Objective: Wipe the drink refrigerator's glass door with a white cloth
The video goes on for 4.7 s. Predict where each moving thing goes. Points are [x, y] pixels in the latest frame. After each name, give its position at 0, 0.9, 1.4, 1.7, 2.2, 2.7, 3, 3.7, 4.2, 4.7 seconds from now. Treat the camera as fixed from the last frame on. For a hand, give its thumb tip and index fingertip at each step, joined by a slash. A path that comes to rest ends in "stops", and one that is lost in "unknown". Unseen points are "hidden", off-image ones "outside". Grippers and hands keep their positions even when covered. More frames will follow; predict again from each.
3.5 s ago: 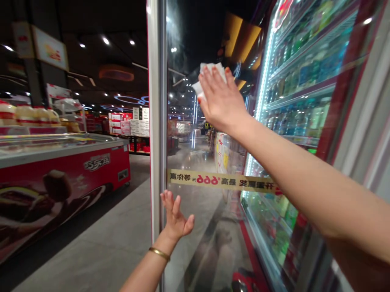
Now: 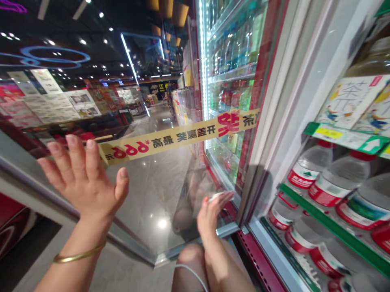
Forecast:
white cloth: hidden [232, 88] [218, 27] outside hidden hidden outside hidden outside outside
red-framed glass refrigerator door: [168, 109] [141, 96] [138, 91] [140, 94] [155, 86] [152, 85] [145, 83] [145, 77] [140, 80] [141, 83]
left hand: [128, 171]/[89, 143] [126, 165]/[90, 144] [125, 166]/[89, 144] [125, 166]/[90, 144] [128, 172]/[88, 161] [131, 174]/[95, 154] [117, 157]/[79, 124] [121, 145]/[83, 109] [116, 130]/[51, 82] [103, 138]/[9, 95]

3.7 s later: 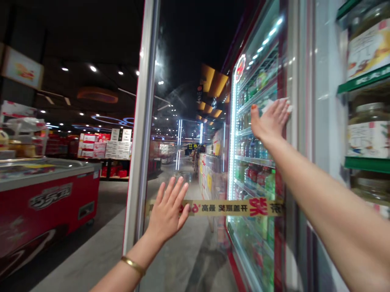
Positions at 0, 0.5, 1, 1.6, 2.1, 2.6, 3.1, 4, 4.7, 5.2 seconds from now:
white cloth: [277, 108] [279, 128] [269, 152] [269, 199] [262, 222] [265, 258] [265, 287] [274, 284] [210, 247] [218, 231]
red-framed glass refrigerator door: [213, 170] [211, 172] [210, 172] [208, 175] [211, 175] [211, 178] [211, 182] [215, 182] [215, 172] [210, 173]
left hand: [186, 202]/[187, 182] [188, 192]/[185, 172] [179, 194]/[169, 174] [174, 192]/[170, 172] [176, 194]/[170, 173] [179, 195]/[171, 173] [179, 196]/[173, 174] [179, 196]/[174, 174] [176, 200]/[171, 176] [178, 198]/[171, 177]
right hand: [248, 100]/[265, 88] [254, 126]/[271, 108] [239, 161]/[256, 142] [238, 205]/[260, 192] [228, 234]/[235, 211] [234, 264]/[258, 254] [234, 288]/[258, 278] [234, 287]/[259, 277] [206, 269]/[209, 234] [213, 259]/[214, 222]

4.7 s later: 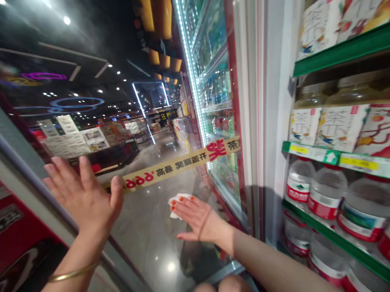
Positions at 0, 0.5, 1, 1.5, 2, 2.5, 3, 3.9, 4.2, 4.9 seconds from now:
white cloth: [180, 205] [183, 191] [190, 169] [156, 145] [94, 150] [56, 131] [104, 65] [195, 138] [179, 193] [225, 173]
red-framed glass refrigerator door: [165, 134] [157, 136] [149, 140] [157, 137] [136, 133] [128, 138] [154, 136] [154, 136] [150, 139] [155, 138]
left hand: [122, 181]/[85, 158] [123, 179]/[84, 159] [123, 178]/[82, 160] [123, 177]/[85, 160] [117, 188]/[43, 185] [92, 216]/[15, 210] [130, 181]/[109, 163] [138, 172]/[119, 150] stops
right hand: [180, 223]/[177, 196] [183, 214]/[175, 185] [187, 195]/[178, 169] [165, 177]/[139, 150] [121, 181]/[90, 164] [78, 172]/[44, 151] [107, 109]/[91, 69] [189, 167]/[186, 137] [185, 207]/[180, 180] [208, 184]/[220, 166]

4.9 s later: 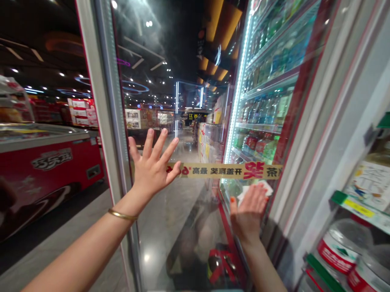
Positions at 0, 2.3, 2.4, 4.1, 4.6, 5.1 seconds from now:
white cloth: [255, 192] outside outside hidden hidden hidden
red-framed glass refrigerator door: [204, 138] [200, 160] [212, 167] hidden hidden hidden
right hand: [232, 196]/[252, 184] outside outside unknown

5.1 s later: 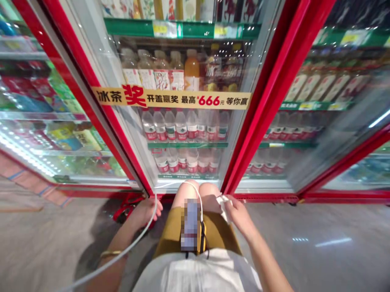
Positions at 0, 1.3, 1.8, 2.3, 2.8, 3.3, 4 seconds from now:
white cloth: [224, 206] [224, 253] [222, 150] [102, 92] [140, 86] [109, 64] [109, 49]
left hand: [168, 200]/[164, 199] [179, 241]/[186, 240] [144, 154]/[144, 158] [115, 90]/[106, 86] [149, 89]/[138, 62] [124, 70]/[94, 35] [143, 71]/[108, 15]
right hand: [224, 197]/[219, 199] [216, 256]/[218, 248] [225, 143]/[219, 146] [207, 105]/[213, 73] [187, 85]/[181, 46] [176, 78]/[161, 38] [192, 94]/[185, 64]

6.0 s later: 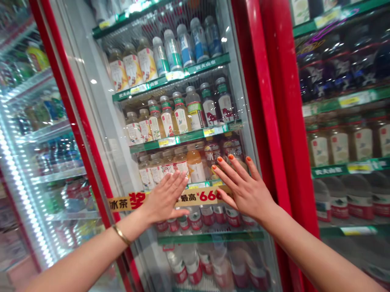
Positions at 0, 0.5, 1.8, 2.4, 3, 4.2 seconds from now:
white cloth: [172, 187] [178, 172] [175, 226] [136, 232] [159, 218] [157, 216]
left hand: [186, 199]/[181, 170] [185, 195]/[194, 163] [186, 237]/[180, 213] [175, 237]/[172, 217] [183, 227]/[172, 207] [183, 218]/[164, 201]
right hand: [216, 189]/[213, 166] [216, 190]/[212, 167] [218, 202]/[217, 182] [224, 226]/[221, 209] stops

